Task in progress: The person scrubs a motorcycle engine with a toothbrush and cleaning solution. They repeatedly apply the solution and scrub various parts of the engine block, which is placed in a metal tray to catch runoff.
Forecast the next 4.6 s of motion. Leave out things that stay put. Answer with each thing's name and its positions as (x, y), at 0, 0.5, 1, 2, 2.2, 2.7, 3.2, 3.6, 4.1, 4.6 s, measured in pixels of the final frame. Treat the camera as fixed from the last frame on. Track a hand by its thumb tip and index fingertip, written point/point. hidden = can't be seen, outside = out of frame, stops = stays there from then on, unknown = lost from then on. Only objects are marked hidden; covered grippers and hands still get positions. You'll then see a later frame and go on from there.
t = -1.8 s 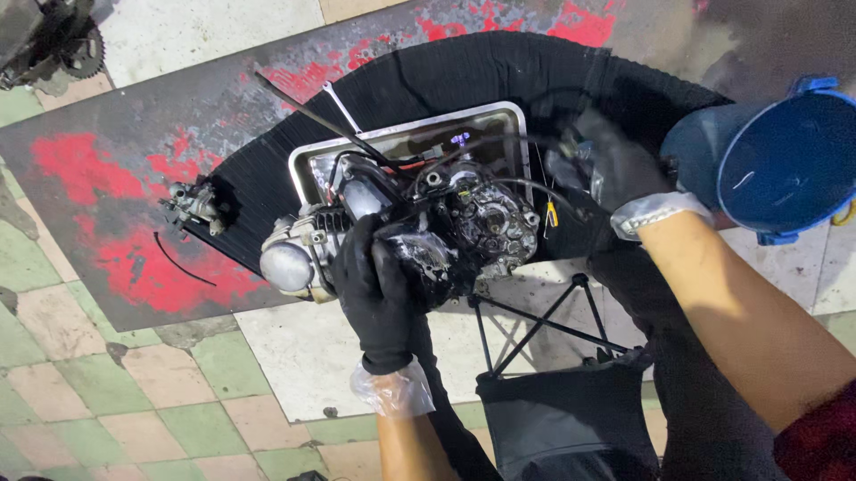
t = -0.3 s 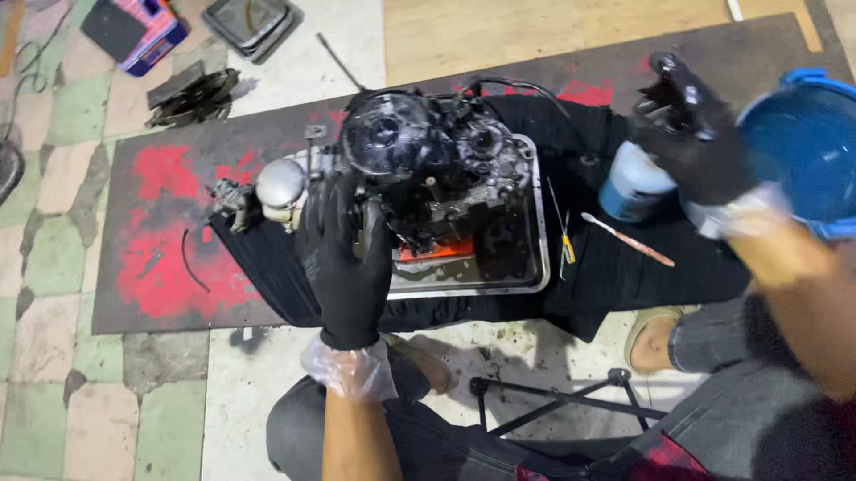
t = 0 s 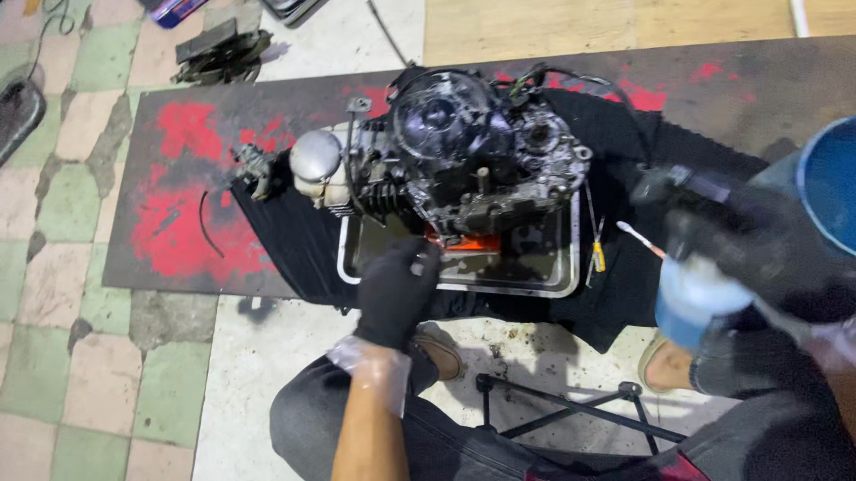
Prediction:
spray bottle of blue cleaner: (698, 278) (607, 299) (612, 313) (636, 331) (625, 326) (576, 307) (538, 300) (522, 284) (515, 282) (544, 308)
left hand: (436, 247)/(427, 247) (531, 324)/(513, 328) (532, 320)/(512, 322) (534, 321)/(515, 319) (536, 323)/(517, 319) (543, 321)/(535, 319) (554, 323)/(540, 318) (541, 321)/(534, 320) (542, 327)/(535, 323) (542, 328)/(536, 325)
right hand: (678, 237)/(661, 197) (564, 265)/(560, 240) (584, 273)/(578, 253) (590, 289)/(593, 272) (578, 296)/(575, 275) (530, 288)/(520, 255) (483, 247)/(478, 226) (481, 219)/(480, 204) (461, 211)/(461, 196) (499, 235)/(497, 220)

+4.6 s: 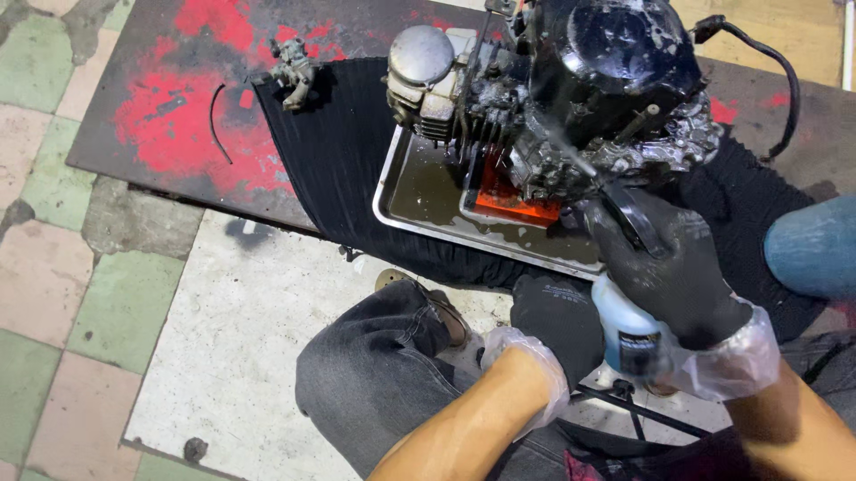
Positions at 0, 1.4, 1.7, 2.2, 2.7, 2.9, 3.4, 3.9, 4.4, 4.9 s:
spray bottle of blue cleaner: (629, 310) (842, 306) outside (843, 314) (827, 333) (825, 330) (797, 337) (798, 329) (854, 305) (769, 228)
left hand: (587, 331)/(575, 326) (600, 308)/(567, 297) (595, 314)/(565, 304) (596, 310)/(582, 302) (588, 310)/(567, 299) (586, 311)/(566, 300) (590, 308)/(568, 300) (588, 310)/(570, 300) (588, 310)/(568, 307) (582, 321)/(570, 316)
right hand: (592, 222)/(589, 206) (729, 223)/(731, 202) (741, 207)/(739, 185) (743, 216)/(735, 187) (730, 253)/(718, 226) (732, 254)/(728, 229) (700, 276)/(699, 250) (717, 265)/(713, 235) (767, 238)/(765, 199) (753, 197)/(779, 193)

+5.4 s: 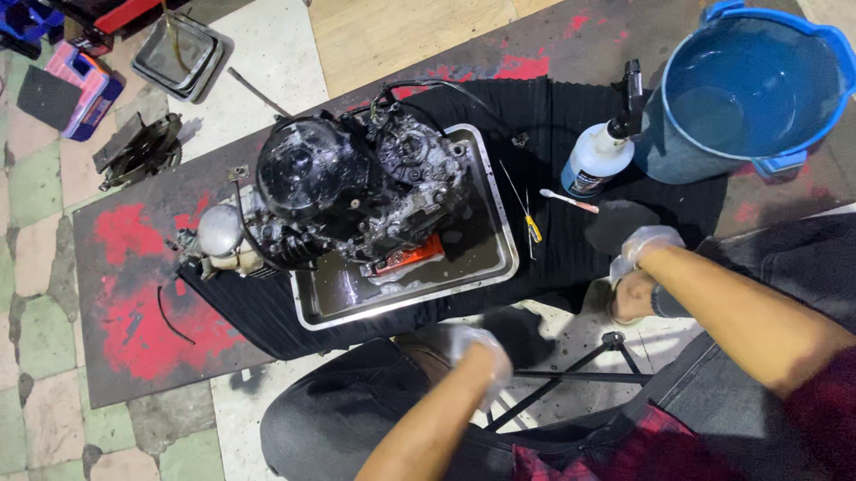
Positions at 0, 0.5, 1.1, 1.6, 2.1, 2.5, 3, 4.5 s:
motorcycle engine: (337, 187) (337, 187) (337, 187) (340, 199) (348, 174) (349, 173) (356, 176) (346, 182)
white and pink toothbrush: (583, 206) (574, 185) (483, 136) (429, 144) (385, 43) (410, 73) (455, 160) (452, 208)
left hand: (540, 341)/(537, 331) (570, 397)/(575, 390) (556, 371)/(542, 363) (395, 151)/(361, 131) (392, 158)/(345, 122) (393, 159)/(355, 124) (399, 154)/(363, 118) (399, 149)/(362, 117)
right hand: (624, 276)/(644, 258) (635, 299)/(648, 292) (581, 239)/(576, 209) (514, 219)/(496, 182) (508, 216)/(490, 182) (507, 231)/(489, 191) (527, 280)/(526, 266) (522, 295)/(513, 289)

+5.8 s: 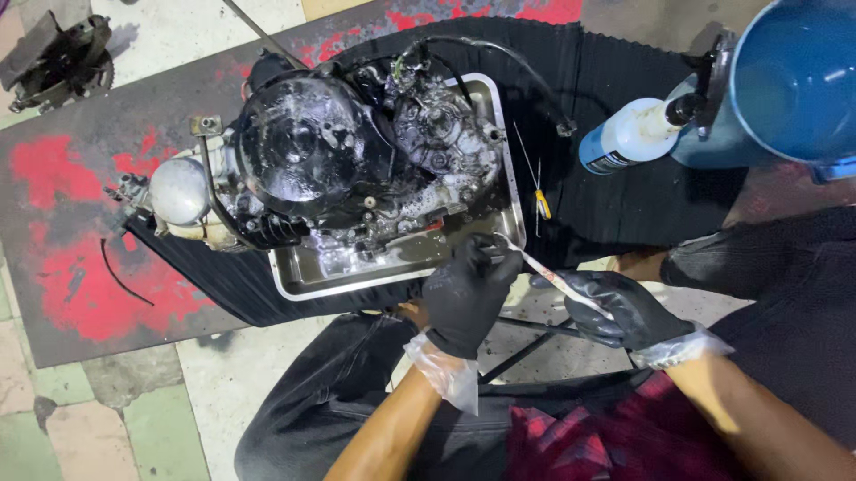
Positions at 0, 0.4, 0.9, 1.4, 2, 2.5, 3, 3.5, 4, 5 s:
motorcycle engine: (334, 163) (334, 163) (334, 163) (334, 163) (334, 163) (334, 163) (320, 166) (319, 174) (319, 187) (333, 196)
white and pink toothbrush: (555, 279) (548, 278) (553, 276) (542, 277) (546, 264) (526, 184) (499, 165) (494, 169) (515, 226) (529, 239)
left hand: (523, 256)/(495, 244) (502, 243)/(495, 233) (494, 250)/(501, 233) (495, 246)/(498, 238) (496, 239)/(487, 238) (527, 268)/(516, 260) (391, 138)/(336, 89) (388, 160)/(341, 103) (392, 160)/(318, 93) (405, 154)/(262, 108)
right hand: (582, 284)/(559, 290) (578, 287)/(556, 293) (583, 279)/(568, 293) (574, 292)/(549, 283) (557, 287)/(546, 258) (541, 215)/(534, 168) (522, 213)/(504, 162) (528, 217)/(503, 166) (532, 259)/(516, 210) (542, 272)/(527, 222)

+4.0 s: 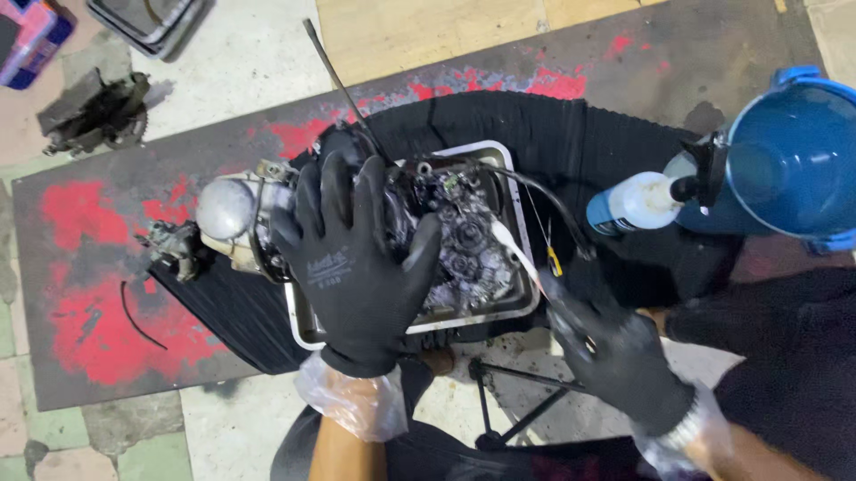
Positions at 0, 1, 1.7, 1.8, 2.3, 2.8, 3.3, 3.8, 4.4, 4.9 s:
motorcycle engine: (368, 238) (376, 245) (366, 232) (365, 232) (365, 229) (365, 230) (364, 231) (362, 227) (361, 232) (354, 227)
white and pink toothbrush: (538, 283) (550, 296) (540, 227) (535, 224) (562, 231) (544, 226) (546, 234) (547, 280) (517, 272) (547, 267)
left hand: (436, 219)/(380, 160) (446, 214)/(326, 167) (439, 206)/(322, 157) (437, 205)/(321, 153) (437, 204)/(322, 154) (443, 204)/(325, 158) (443, 206)/(325, 159) (438, 201)/(320, 151) (444, 198)/(325, 150) (445, 196)/(323, 146)
right hand: (552, 315)/(541, 270) (560, 327)/(551, 281) (568, 254)/(546, 231) (586, 254)/(556, 228) (599, 244)/(571, 210) (593, 253)/(567, 226) (585, 275)/(556, 243) (569, 319)/(552, 276) (576, 303)/(530, 265) (587, 307)/(544, 270)

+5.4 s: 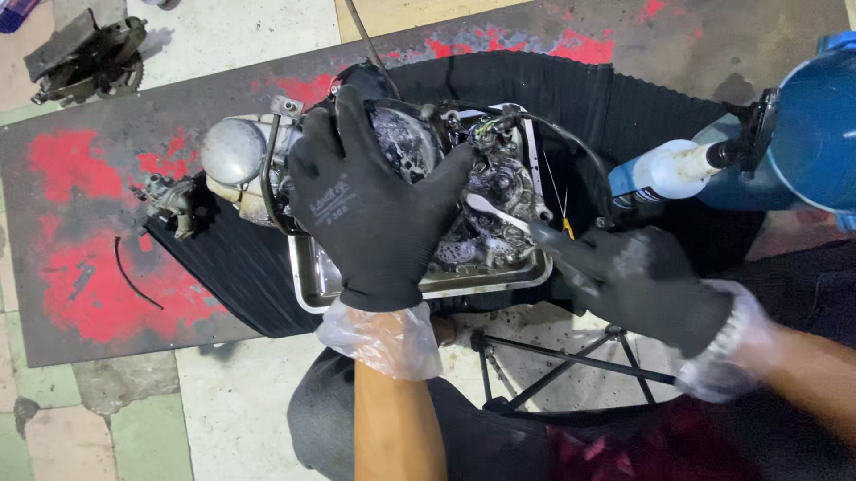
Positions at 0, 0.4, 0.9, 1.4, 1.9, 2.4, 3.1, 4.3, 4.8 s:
motorcycle engine: (377, 184) (381, 179) (379, 184) (385, 182) (392, 174) (396, 176) (390, 166) (395, 167) (393, 173)
white and pink toothbrush: (532, 231) (543, 237) (561, 264) (560, 249) (560, 266) (560, 241) (568, 285) (565, 284) (560, 269)
left hand: (473, 152)/(342, 89) (473, 148)/(345, 86) (469, 149)/(343, 90) (472, 148)/(344, 86) (474, 143)/(347, 79) (472, 148)/(355, 88) (473, 137)/(348, 68) (466, 144)/(350, 78) (463, 151)/(352, 86)
right hand: (593, 281)/(549, 236) (577, 285)/(560, 241) (574, 299)/(569, 263) (573, 287)/(567, 237) (564, 299)/(564, 250) (568, 291)/(569, 246) (575, 326)/(570, 275) (571, 325)/(566, 277) (570, 310)/(569, 264)

